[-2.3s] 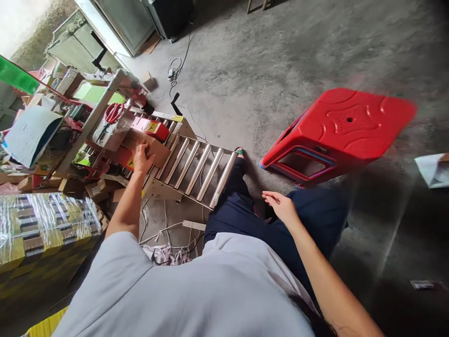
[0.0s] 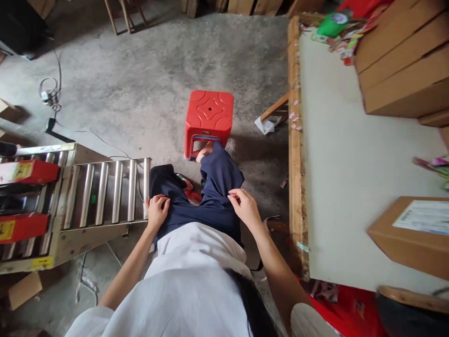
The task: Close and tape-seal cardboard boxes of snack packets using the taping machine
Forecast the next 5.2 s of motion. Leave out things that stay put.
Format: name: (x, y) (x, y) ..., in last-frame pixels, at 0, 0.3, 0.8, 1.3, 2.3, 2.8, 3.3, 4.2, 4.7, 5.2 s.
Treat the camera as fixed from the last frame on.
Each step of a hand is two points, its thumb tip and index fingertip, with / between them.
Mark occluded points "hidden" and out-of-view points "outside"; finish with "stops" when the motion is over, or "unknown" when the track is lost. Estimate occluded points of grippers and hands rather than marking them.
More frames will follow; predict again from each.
cardboard box of snack packets: (417, 236) (417, 236) outside outside (447, 239) (425, 168) (218, 139) (83, 198) (92, 195) (88, 195)
left hand: (168, 200)/(169, 200) (168, 199)/(169, 199) (170, 195)/(168, 197) (218, 194)/(215, 191) (320, 170)/(332, 181) (270, 133)/(289, 137) (169, 144)/(184, 135) (37, 207)/(41, 203) (70, 210)/(68, 202) (82, 178)/(77, 186)
right hand: (230, 195)/(229, 196) (236, 202)/(232, 202) (431, 209)/outside unknown

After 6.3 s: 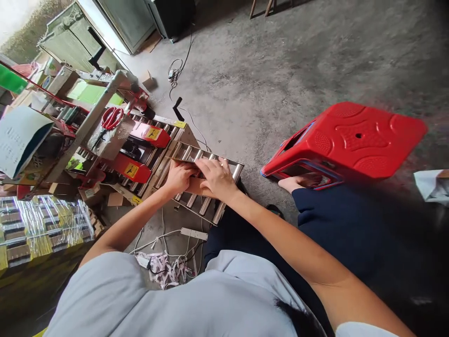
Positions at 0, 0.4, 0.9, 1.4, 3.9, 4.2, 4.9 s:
cardboard box of snack packets: (195, 180) (195, 181) (198, 177) (161, 163) hidden hidden hidden
left hand: (192, 179)/(198, 177) (198, 195)/(201, 188) (228, 193)/(214, 169) (173, 174)/(170, 159) (399, 269)/(381, 252) outside unknown
right hand: (202, 181)/(194, 163) (201, 181)/(197, 177) (227, 175)/(220, 171) (268, 201)/(266, 198) unknown

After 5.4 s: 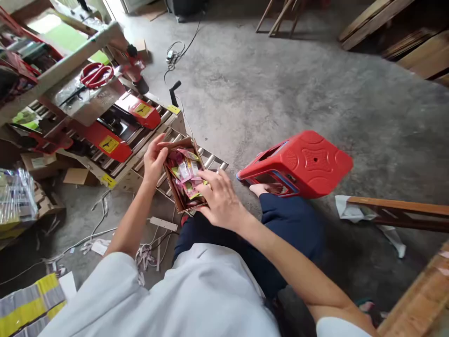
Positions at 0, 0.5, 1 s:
left hand: (164, 151)/(162, 139) (162, 147)/(166, 148) (177, 150)/(171, 160)
right hand: (197, 204)/(193, 190) (195, 176)/(188, 155) (186, 175)/(173, 161)

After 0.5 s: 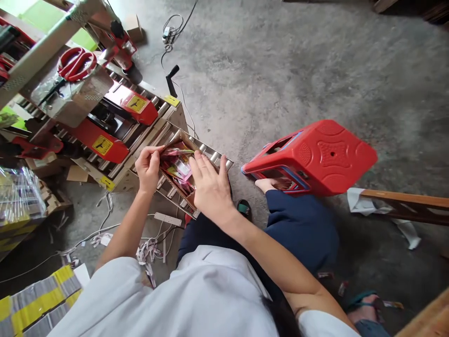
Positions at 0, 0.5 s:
left hand: (157, 151)/(162, 150) (175, 152)/(168, 163)
right hand: (196, 183)/(187, 159) (186, 179)/(171, 163)

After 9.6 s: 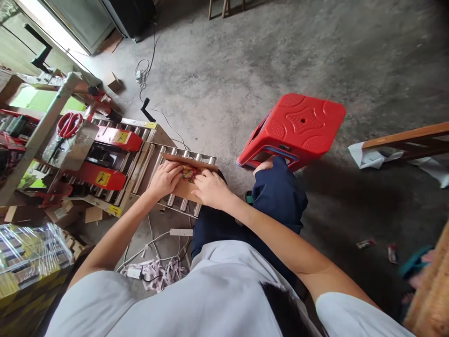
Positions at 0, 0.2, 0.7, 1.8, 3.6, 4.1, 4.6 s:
cardboard box of snack packets: (188, 178) (189, 180) (187, 178) (140, 170) hidden hidden hidden
cardboard box of snack packets: hidden hidden hidden hidden hidden outside (175, 172)
left hand: (180, 175)/(185, 169) (186, 174)/(188, 172) (186, 178)/(192, 174) (158, 178)/(150, 160) (394, 261)/(361, 241) unknown
right hand: (192, 193)/(193, 184) (197, 190)/(191, 178) (193, 187)/(194, 177) (242, 190)/(240, 188) unknown

